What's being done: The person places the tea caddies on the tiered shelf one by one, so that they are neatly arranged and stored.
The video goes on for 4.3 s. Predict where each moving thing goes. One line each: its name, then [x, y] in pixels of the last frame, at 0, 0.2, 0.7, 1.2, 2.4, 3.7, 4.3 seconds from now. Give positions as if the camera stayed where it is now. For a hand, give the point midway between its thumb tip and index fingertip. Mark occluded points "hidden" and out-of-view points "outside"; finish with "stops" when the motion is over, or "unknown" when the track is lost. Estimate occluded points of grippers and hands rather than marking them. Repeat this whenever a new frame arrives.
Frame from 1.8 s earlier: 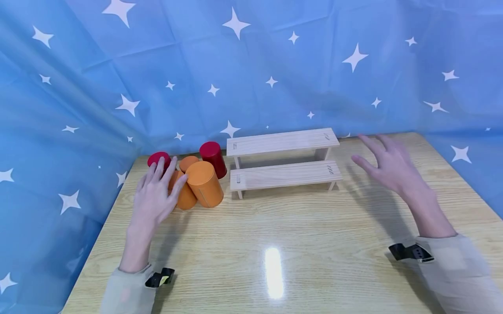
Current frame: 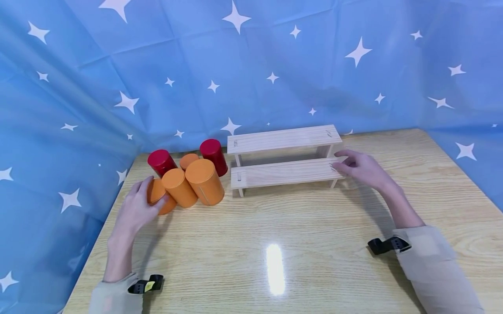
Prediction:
short wide orange tea caddy: [161, 196] [161, 196] [160, 196] [154, 194] [143, 176] [198, 160] [234, 160]
left hand: [164, 187] [165, 189] [165, 190] [159, 185] [147, 168] [206, 152] [244, 153]

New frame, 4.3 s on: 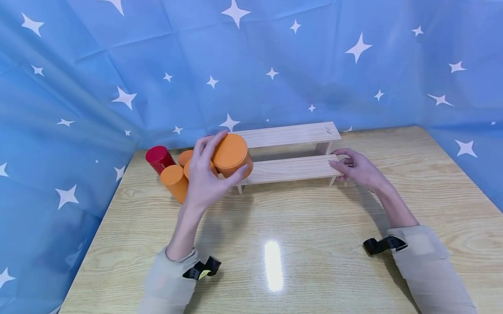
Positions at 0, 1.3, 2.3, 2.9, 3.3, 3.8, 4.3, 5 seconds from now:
short wide orange tea caddy: [233, 157] [288, 161] [315, 161] [320, 158] stops
left hand: [243, 149] [299, 154] [326, 154] [332, 151] [334, 149] [327, 149] [309, 150] [277, 152]

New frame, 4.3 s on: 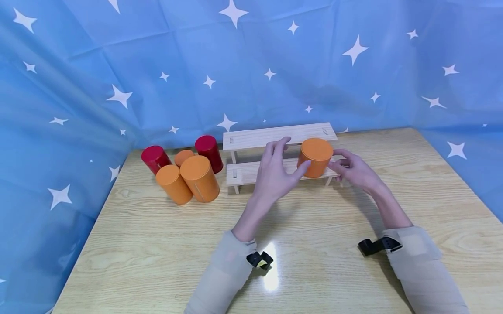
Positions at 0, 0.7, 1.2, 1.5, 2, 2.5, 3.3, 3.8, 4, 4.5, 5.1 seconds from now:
slim tall orange tea caddy: [174, 184] [174, 184] [174, 184] [174, 184] [174, 184] [174, 184] [176, 185] [175, 184] [172, 183] [155, 167] [154, 155]
left hand: [306, 150] [275, 153] [245, 150] [223, 148] [189, 152] [176, 163] [182, 171] [182, 174] [178, 174] [161, 160] [161, 148]

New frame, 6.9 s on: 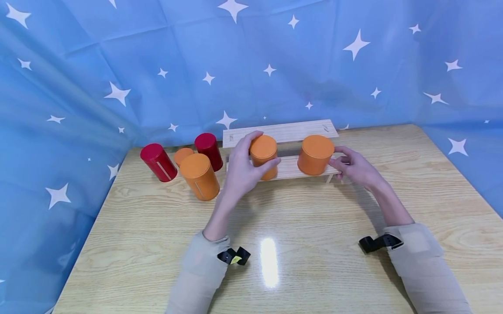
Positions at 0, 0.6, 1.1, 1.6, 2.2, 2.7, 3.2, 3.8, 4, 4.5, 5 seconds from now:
slim tall orange tea caddy: [264, 157] [276, 156] [285, 153] [290, 151] [292, 151] [287, 152] stops
left hand: [277, 146] [289, 143] [297, 141] [302, 138] [303, 138] [298, 137] [287, 138] [261, 142] [253, 144] [229, 152] [212, 162]

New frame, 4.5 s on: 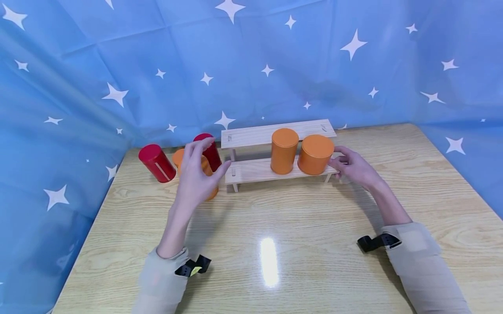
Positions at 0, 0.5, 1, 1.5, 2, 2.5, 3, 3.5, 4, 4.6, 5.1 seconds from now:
large tall orange tea caddy: [200, 179] [200, 179] [200, 177] [200, 178] [196, 167] [203, 162] [219, 162] [234, 161] [243, 156] stops
left hand: [227, 152] [210, 163] [207, 167] [205, 167] [200, 157] [208, 151] [226, 149] [241, 147] [251, 142] [252, 140] [247, 138]

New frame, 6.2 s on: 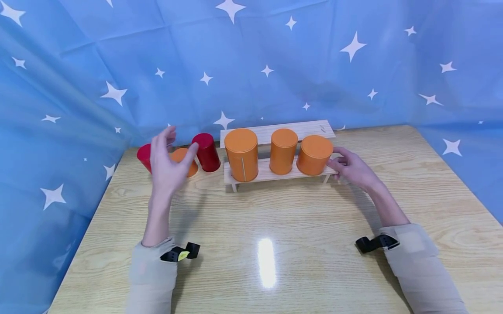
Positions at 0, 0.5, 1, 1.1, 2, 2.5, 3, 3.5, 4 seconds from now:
red tea caddy: [149, 160] [149, 160] [156, 163] [156, 163] [150, 157] [152, 144] [172, 131] [194, 118] [217, 104]
left hand: [192, 136] [159, 142] [155, 150] [155, 151] [150, 147] [152, 134] [175, 123] [197, 108] [222, 95]

